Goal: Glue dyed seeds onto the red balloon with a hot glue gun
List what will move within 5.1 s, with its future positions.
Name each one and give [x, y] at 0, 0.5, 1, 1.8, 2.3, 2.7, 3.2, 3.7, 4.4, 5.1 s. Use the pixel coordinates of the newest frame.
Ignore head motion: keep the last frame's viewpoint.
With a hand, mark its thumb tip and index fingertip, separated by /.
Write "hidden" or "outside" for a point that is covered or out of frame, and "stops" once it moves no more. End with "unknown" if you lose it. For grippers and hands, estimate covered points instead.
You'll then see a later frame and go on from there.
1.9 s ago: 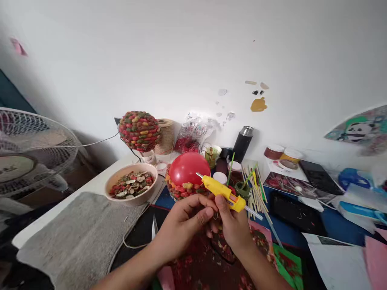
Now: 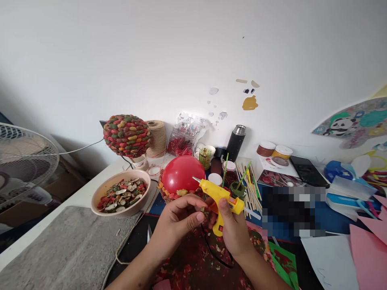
yellow hot glue gun: [220, 195] [224, 193] [220, 196] [234, 190] [236, 185] [228, 194] [215, 202] [211, 204] stops
green dyed seed shell: [205, 211] [207, 212] [204, 220] hidden hidden [169, 185] [178, 187] stops
left hand: [207, 214]/[207, 208] [209, 216]/[210, 210] [210, 225]/[212, 218] [217, 233]/[220, 227] [228, 275]/[240, 270] [169, 188]/[167, 180] [177, 190]/[176, 183] [181, 192]/[177, 185] [181, 193]/[178, 187] [180, 193]/[176, 188]
right hand: [219, 197]/[207, 211] [226, 192]/[209, 205] [225, 196]/[206, 197] [241, 190]/[212, 195] [243, 183]/[216, 192] [231, 196]/[207, 207] [214, 207]/[198, 218] [209, 209]/[201, 226] stops

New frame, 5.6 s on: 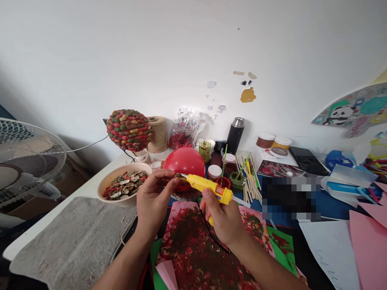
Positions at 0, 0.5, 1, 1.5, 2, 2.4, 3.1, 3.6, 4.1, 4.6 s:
green dyed seed shell: [178, 176] [177, 175] [177, 175] [176, 175] [175, 174] [175, 174] [175, 174] [176, 174] [177, 175] [155, 170]
left hand: [179, 177]/[174, 174] [177, 177]/[172, 174] [176, 177]/[171, 174] [175, 177]/[170, 173] [174, 176]/[169, 173] [174, 176]/[169, 174] [174, 175]/[170, 173] [174, 176]/[170, 174] [175, 177]/[171, 175] [156, 173]/[150, 170]
right hand: [205, 187]/[202, 210] [205, 187]/[203, 211] [206, 187]/[203, 210] [205, 188]/[203, 211] [203, 188]/[202, 209] [205, 187]/[203, 209] [204, 187]/[202, 208] [205, 187]/[203, 208] [205, 187]/[201, 208] [212, 183]/[203, 201]

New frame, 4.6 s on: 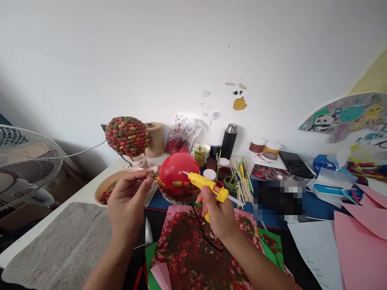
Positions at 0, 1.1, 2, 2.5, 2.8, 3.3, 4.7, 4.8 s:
yellow hot glue gun: [207, 186] [204, 187] [199, 191] [195, 195] [196, 195] [195, 195] [218, 177] [220, 176]
green dyed seed shell: [152, 175] [164, 183] [170, 183] [171, 183] [171, 182] [169, 183] hidden hidden
left hand: [153, 177]/[148, 175] [162, 183]/[165, 185] [166, 183]/[170, 186] [164, 183]/[172, 184] [163, 183]/[172, 183] [160, 187]/[168, 184] [168, 185]/[165, 166] [166, 184]/[164, 167]
right hand: [204, 186]/[197, 204] [202, 188]/[193, 202] [194, 193]/[191, 206] [190, 197]/[188, 208] [191, 197]/[190, 209] [190, 197]/[190, 210] [214, 178]/[202, 185] [216, 176]/[205, 183]

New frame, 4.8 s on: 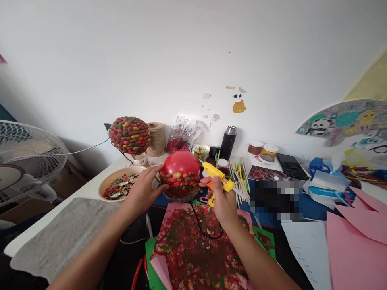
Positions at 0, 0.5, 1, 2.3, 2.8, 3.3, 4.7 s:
left hand: [166, 182]/[165, 165] [163, 182]/[162, 166] [167, 186]/[164, 166] [161, 180]/[163, 166] [169, 185]/[167, 171] [170, 183]/[172, 175] [167, 173]/[165, 165]

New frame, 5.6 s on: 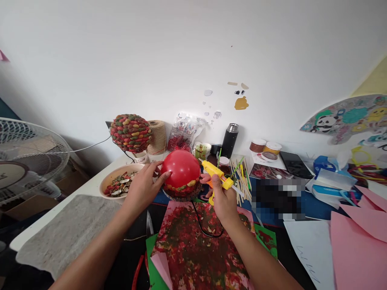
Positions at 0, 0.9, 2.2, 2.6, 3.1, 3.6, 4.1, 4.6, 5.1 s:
yellow hot glue gun: [216, 174] [207, 182] [200, 187] [199, 188] [198, 189] [203, 183] [211, 177] [214, 176] [209, 179]
pale dyed seed shell: hidden hidden hidden hidden hidden [182, 182] [192, 181] [201, 179] [198, 183]
left hand: [168, 170]/[165, 163] [178, 185]/[178, 168] [136, 176]/[138, 177] [135, 179]/[136, 182] [136, 174]/[136, 176] [175, 183]/[177, 185] [196, 180]/[200, 183] [206, 182]/[203, 176] [201, 186]/[198, 180]
right hand: [213, 173]/[203, 179] [202, 183]/[196, 190] [194, 191]/[191, 197] [192, 192]/[190, 197] [192, 194]/[189, 198] [195, 186]/[194, 194] [202, 179]/[198, 181] [203, 177]/[199, 176] [200, 180]/[194, 180]

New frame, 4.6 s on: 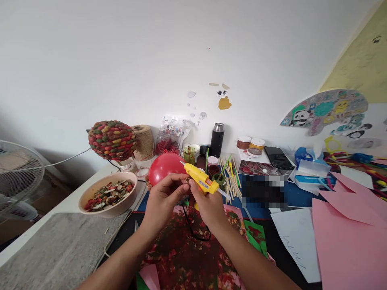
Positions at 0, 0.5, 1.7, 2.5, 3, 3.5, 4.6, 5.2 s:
yellow hot glue gun: [200, 177] [195, 181] [203, 175] [208, 171] [201, 177] [192, 186] stops
pale dyed seed shell: [187, 182] [184, 186] hidden hidden [156, 173] [163, 176] stops
left hand: [191, 185]/[189, 179] [186, 189]/[184, 184] [189, 202]/[196, 182] [195, 226]/[208, 196] [156, 176]/[154, 169] [163, 178]/[160, 173] stops
right hand: [189, 180]/[186, 178] [185, 183]/[181, 183] [205, 173]/[185, 181] [210, 168]/[193, 178] [201, 175]/[187, 189] [188, 188]/[180, 203] [184, 189]/[183, 209] [184, 189]/[184, 209]

